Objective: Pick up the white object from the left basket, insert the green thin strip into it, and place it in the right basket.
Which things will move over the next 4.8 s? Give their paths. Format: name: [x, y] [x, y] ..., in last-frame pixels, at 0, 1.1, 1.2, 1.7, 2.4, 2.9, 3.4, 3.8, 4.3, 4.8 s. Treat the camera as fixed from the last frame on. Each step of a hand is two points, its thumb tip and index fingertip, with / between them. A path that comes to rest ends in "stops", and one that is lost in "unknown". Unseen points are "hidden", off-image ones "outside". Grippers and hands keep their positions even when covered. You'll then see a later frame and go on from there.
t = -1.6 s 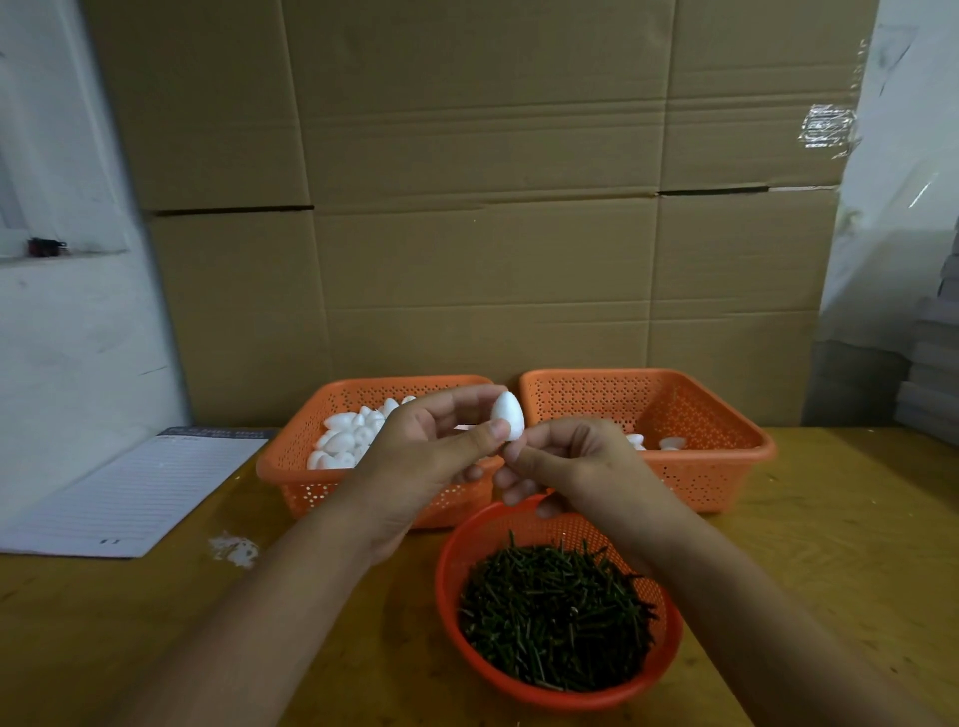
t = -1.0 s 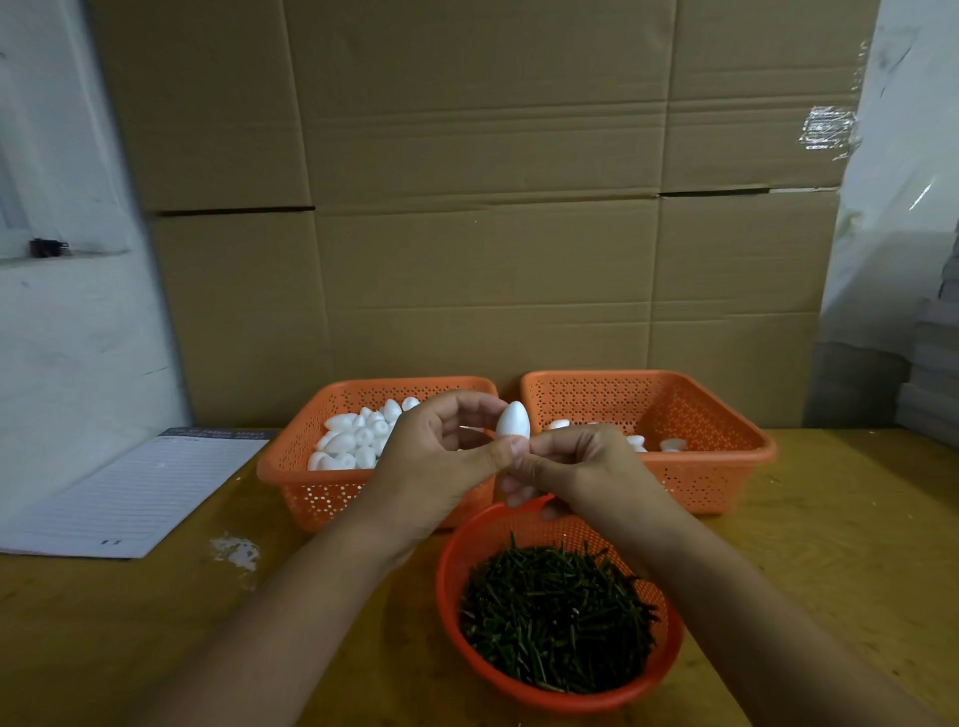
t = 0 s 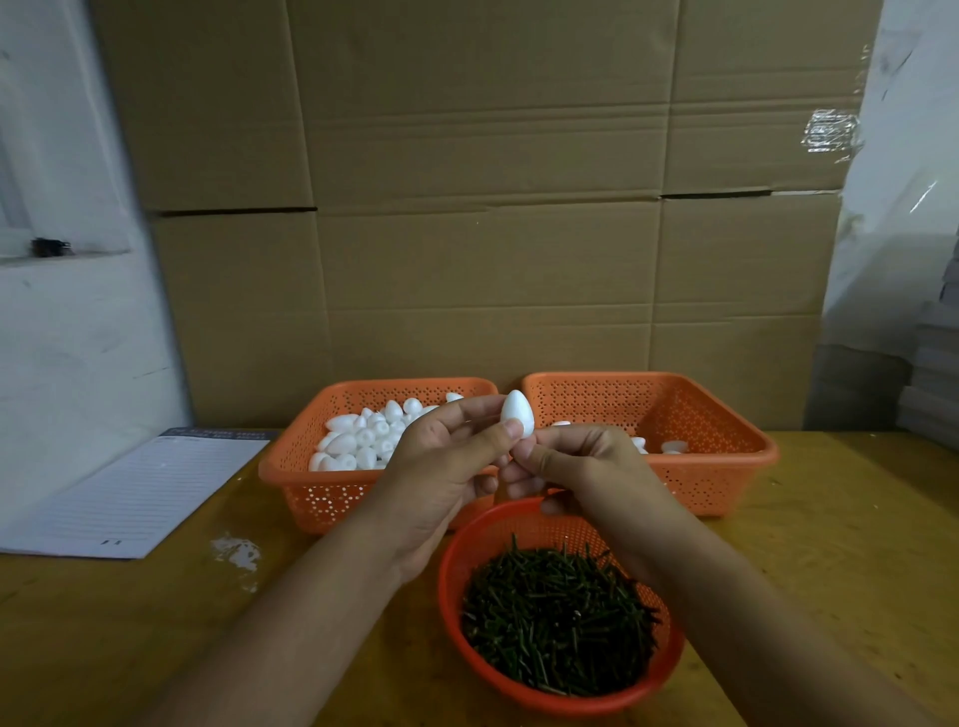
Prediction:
white foam egg-shaped bud: [517, 414] [637, 422] [647, 421] hidden hidden hidden hidden hidden hidden hidden
left hand: [523, 426]/[520, 403] [413, 425]/[408, 442] [409, 430]/[394, 463] [393, 427]/[366, 453] [392, 427]/[358, 454] [398, 432]/[356, 440] [390, 434]/[364, 432] [388, 434]/[357, 461] [374, 435]/[382, 450] [478, 434]/[471, 409]
right hand: [515, 443]/[501, 460] [634, 441]/[625, 457] [642, 437]/[633, 463] [643, 434]/[626, 453] [642, 432]/[623, 441] [639, 430]/[621, 433] [638, 430]/[619, 432] [636, 429]/[617, 430] stops

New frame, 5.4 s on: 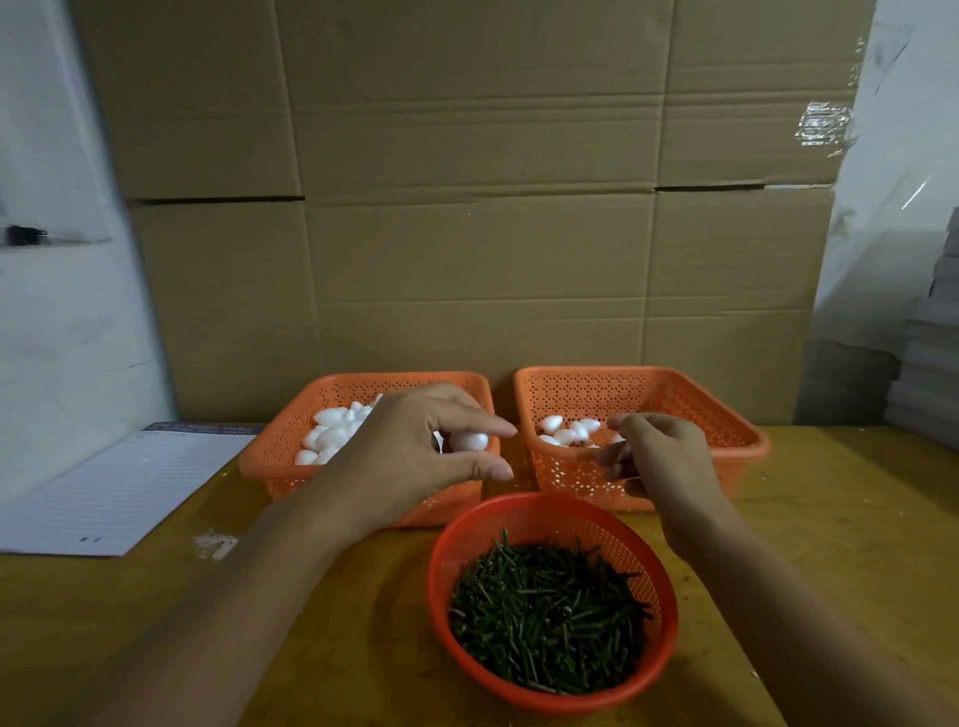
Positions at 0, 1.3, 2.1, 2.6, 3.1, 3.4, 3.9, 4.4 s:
white foam egg-shaped bud: [468, 441] [491, 417] [487, 420] [481, 418] [479, 418] [477, 422] [471, 425] [469, 418]
thin green stem: hidden hidden hidden hidden [502, 538] [499, 498] [507, 480] [518, 469]
left hand: [515, 471]/[522, 431] [497, 427]/[483, 399] [504, 443]/[500, 386] [472, 392]/[503, 430] [481, 400]/[500, 417] [476, 427]/[492, 400] [493, 452]/[492, 394] [469, 426]/[482, 404]
right hand: [624, 422]/[603, 422] [498, 586]/[479, 551] [498, 585]/[480, 566] [501, 582]/[480, 568] [504, 557]/[501, 548] [518, 524]/[500, 517] [511, 500]/[503, 487] [516, 485]/[496, 472]

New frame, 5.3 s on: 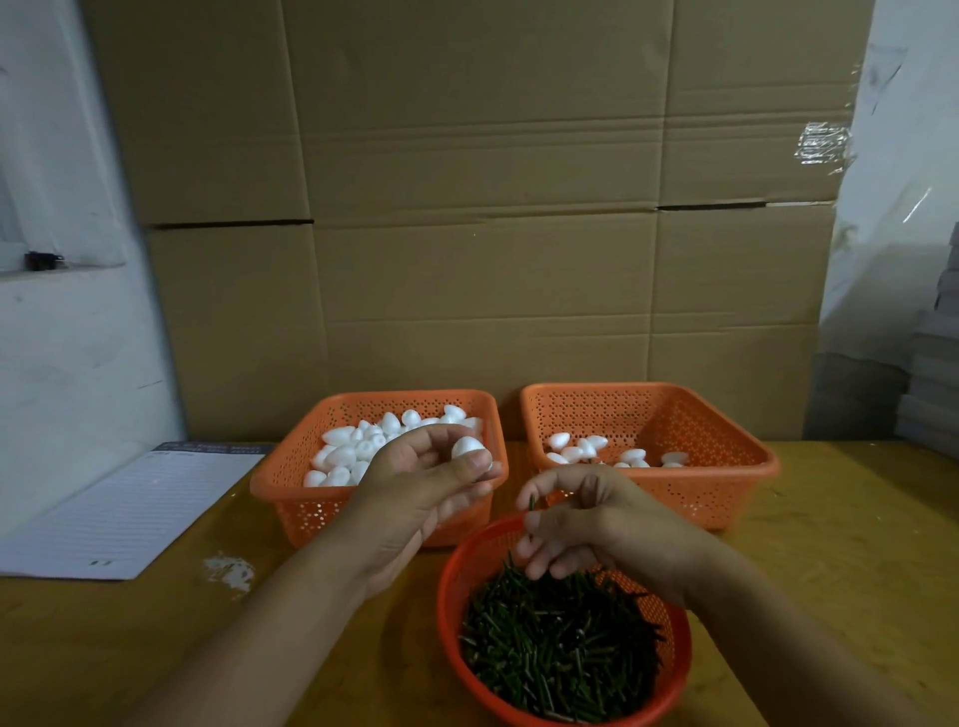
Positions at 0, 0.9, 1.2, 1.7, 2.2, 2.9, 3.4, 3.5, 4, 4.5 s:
white foam egg-shaped bud: [469, 450] [485, 468] [487, 469] [494, 475] [493, 480] [491, 453] [498, 452] stops
thin green stem: [538, 504] [518, 455] [517, 456] [514, 465] hidden hidden hidden hidden hidden hidden
left hand: [488, 457]/[484, 435] [519, 488]/[502, 456] [523, 492]/[504, 456] [536, 489]/[511, 462] [528, 506]/[506, 471] [512, 470]/[498, 433] [515, 470]/[495, 435] [508, 473]/[495, 441] [509, 463]/[505, 426] [503, 460]/[505, 431]
right hand: [519, 520]/[510, 508] [539, 446]/[530, 447] [532, 450]/[529, 451] [521, 461]/[518, 469] [518, 471]/[513, 481] [519, 469]/[507, 476] [512, 478]/[510, 490] [511, 477]/[509, 496] [513, 473]/[509, 495] [506, 481]/[503, 506]

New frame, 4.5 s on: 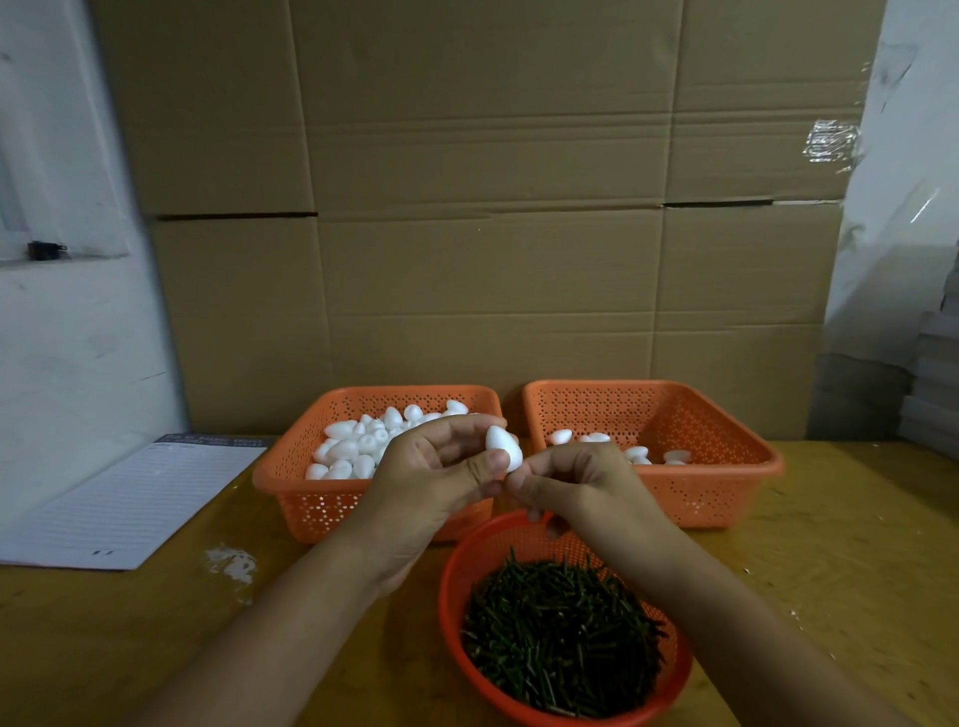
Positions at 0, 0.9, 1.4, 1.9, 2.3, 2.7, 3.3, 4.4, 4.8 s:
white foam egg-shaped bud: [503, 447] [508, 446] [494, 443] [497, 442] [482, 430] [485, 431] [484, 434] hidden hidden
left hand: [508, 455]/[509, 426] [515, 457]/[514, 426] [517, 457]/[512, 429] [516, 456]/[512, 427] [497, 434]/[499, 416] [504, 434]/[503, 415] [497, 435]/[497, 417] [447, 459]/[421, 503] [425, 452]/[412, 481]
right hand: [510, 476]/[507, 501] [511, 474]/[511, 497] [507, 473]/[504, 487] [507, 462]/[505, 488] [508, 461]/[504, 480] [510, 455]/[506, 474] [514, 456]/[507, 468] [603, 441]/[586, 445] [522, 517]/[512, 538]

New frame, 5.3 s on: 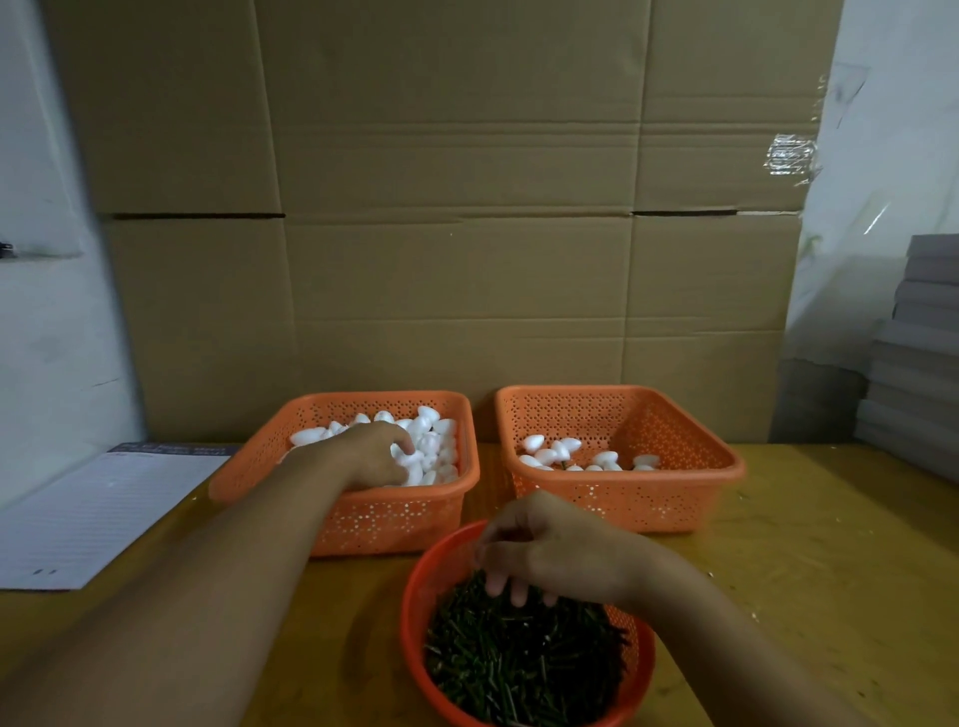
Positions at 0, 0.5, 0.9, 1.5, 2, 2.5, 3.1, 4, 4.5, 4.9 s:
white foam egg-shaped bud: hidden hidden hidden [437, 398] [439, 406] [439, 415] [450, 423] [462, 429] [460, 429] [440, 425]
thin green stem: hidden hidden hidden hidden hidden [495, 530] [490, 503] [483, 461] [484, 456] [489, 480]
left hand: [410, 465]/[418, 448] [412, 473]/[420, 470] [416, 419]/[400, 411] [440, 391]/[455, 392] [433, 393]/[458, 400] [437, 407]/[458, 418] [447, 409]/[464, 419] [459, 417]/[477, 427] [459, 424]/[472, 425] [454, 436]/[453, 402]
right hand: [482, 548]/[470, 568] [481, 544]/[467, 560] [480, 573]/[468, 562] [484, 609]/[479, 594] [492, 593]/[476, 570] [499, 547]/[475, 526] [492, 469]/[482, 451] [489, 476]/[482, 466] [493, 473]/[499, 464] [497, 496]/[502, 480]

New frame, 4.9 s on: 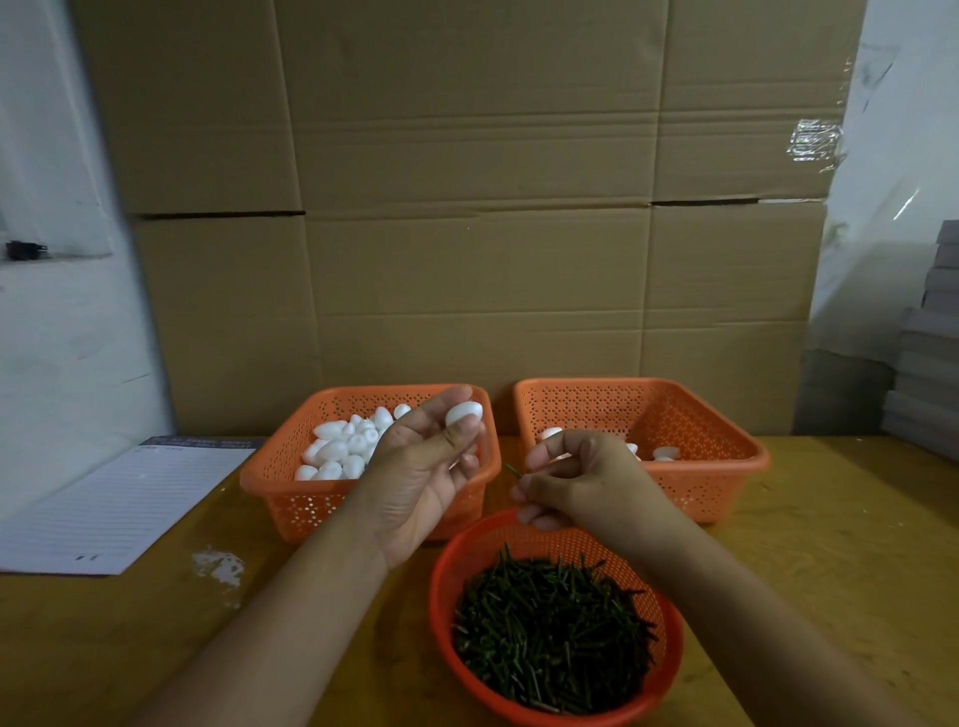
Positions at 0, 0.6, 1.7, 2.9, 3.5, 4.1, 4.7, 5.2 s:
white foam egg-shaped bud: [465, 415] [470, 413] [474, 410] [491, 430] [502, 437] [496, 432] [504, 435] [514, 424]
thin green stem: [512, 469] [520, 488] [522, 485] [525, 430] [526, 435] [523, 434] hidden hidden
left hand: [478, 425]/[476, 393] [479, 409]/[481, 376] [459, 393]/[491, 411] [495, 438]/[501, 410] [514, 445]/[517, 415] [506, 442]/[512, 413] [515, 445]/[520, 414] [518, 431]/[519, 412]
right hand: [520, 485]/[526, 469] [529, 497]/[531, 483] [530, 484]/[524, 484] [545, 431]/[540, 425] [531, 437]/[529, 437] [535, 438]/[531, 432] [534, 433]/[523, 443] [518, 456]/[510, 465]

